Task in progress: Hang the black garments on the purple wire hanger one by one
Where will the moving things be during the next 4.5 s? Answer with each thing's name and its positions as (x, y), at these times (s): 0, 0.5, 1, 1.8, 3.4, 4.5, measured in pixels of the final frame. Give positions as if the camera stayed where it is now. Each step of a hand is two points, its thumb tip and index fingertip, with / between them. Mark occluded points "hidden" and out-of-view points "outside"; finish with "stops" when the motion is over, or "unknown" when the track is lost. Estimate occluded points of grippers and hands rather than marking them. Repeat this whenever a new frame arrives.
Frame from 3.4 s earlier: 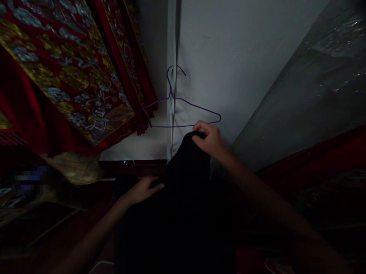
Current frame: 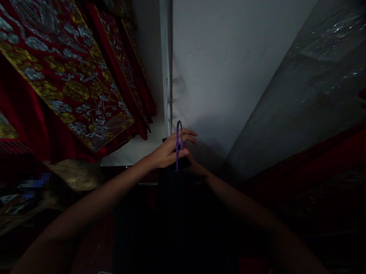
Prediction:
black garment: (176, 194) (176, 145) (159, 157) (158, 152) (163, 145) (171, 148)
purple wire hanger: (178, 156) (191, 107) (163, 122) (169, 114) (175, 113) (175, 113)
left hand: (191, 152)/(200, 147) (133, 143)/(151, 147) (135, 166)/(138, 165) (148, 174)/(144, 172) (164, 185)/(168, 186) (168, 184)/(170, 181)

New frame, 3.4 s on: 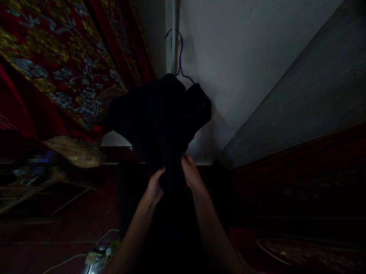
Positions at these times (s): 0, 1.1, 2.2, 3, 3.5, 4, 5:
black garment: (163, 126) (172, 129) (178, 131) (172, 127) (178, 130) (169, 143) (187, 157)
left hand: (164, 166)/(168, 168) (169, 165)/(170, 163) (177, 106)/(179, 99) (107, 131)/(113, 133) (138, 131)/(135, 132) (133, 139)/(142, 141) (171, 172)/(171, 172)
right hand: (175, 153)/(174, 160) (170, 159)/(169, 165) (185, 94)/(185, 107) (185, 151)/(185, 156) (210, 149)/(210, 155) (179, 159)/(179, 164) (199, 122)/(194, 126)

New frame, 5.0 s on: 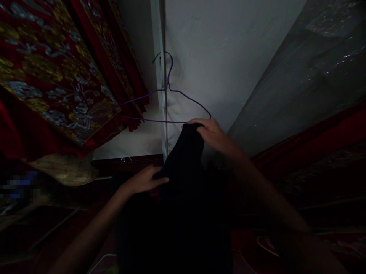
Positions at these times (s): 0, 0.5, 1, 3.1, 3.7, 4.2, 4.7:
black garment: (183, 164) (173, 155) (168, 151) (197, 141) (159, 165) (171, 130) (177, 148)
purple wire hanger: (167, 100) (167, 100) (167, 100) (181, 77) (133, 126) (163, 100) (163, 100)
left hand: (169, 180)/(168, 181) (155, 176)/(158, 172) (126, 141)/(125, 145) (149, 76)/(161, 88) (131, 118)/(130, 120) (153, 133)/(158, 122) (169, 160)/(168, 160)
right hand: (192, 130)/(187, 134) (174, 114)/(169, 117) (192, 117)/(195, 124) (254, 111)/(230, 131) (188, 127)/(186, 132) (220, 88)/(211, 89) (226, 121)/(229, 116)

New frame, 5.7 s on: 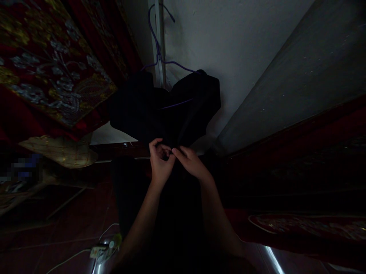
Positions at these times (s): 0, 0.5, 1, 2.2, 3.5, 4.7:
black garment: (169, 122) (167, 121) (166, 121) (169, 126) (165, 122) (166, 135)
left hand: (174, 150)/(163, 140) (173, 150)/(166, 146) (174, 151)/(164, 148) (171, 153)/(164, 149) (168, 88)/(166, 90) (124, 135)/(127, 140)
right hand: (172, 149)/(173, 155) (174, 149)/(176, 155) (173, 151)/(176, 154) (175, 153)/(174, 157) (171, 90)/(175, 102) (177, 150)/(176, 155)

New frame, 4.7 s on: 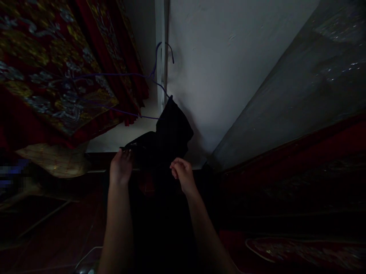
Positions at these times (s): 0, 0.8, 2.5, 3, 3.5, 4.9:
black garment: (163, 148) (159, 166) (167, 139) (165, 140) (163, 141) (157, 146)
purple wire hanger: (146, 90) (146, 90) (146, 90) (146, 90) (146, 90) (187, 106)
left hand: (122, 147)/(124, 151) (167, 168)/(170, 165) (131, 108)/(134, 102) unknown
right hand: (172, 164)/(172, 169) (174, 143)/(167, 155) (210, 108)/(214, 91) unknown

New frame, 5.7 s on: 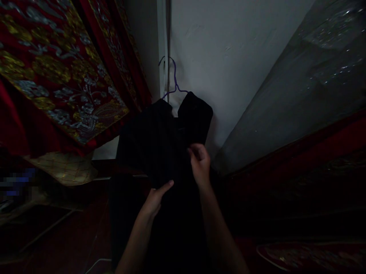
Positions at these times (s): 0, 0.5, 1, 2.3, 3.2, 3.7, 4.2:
black garment: (165, 148) (161, 146) (170, 140) (181, 142) (172, 135) (172, 138) (180, 142)
left hand: (173, 179)/(170, 177) (156, 172)/(154, 170) (176, 176)/(178, 177) (181, 143)/(179, 135) (106, 119)/(117, 124) (104, 112)/(108, 116) unknown
right hand: (190, 150)/(191, 146) (173, 170)/(173, 177) (173, 170)/(174, 179) (180, 106)/(176, 119) (182, 162)/(181, 169) (181, 165)/(181, 173) (181, 167)/(180, 175)

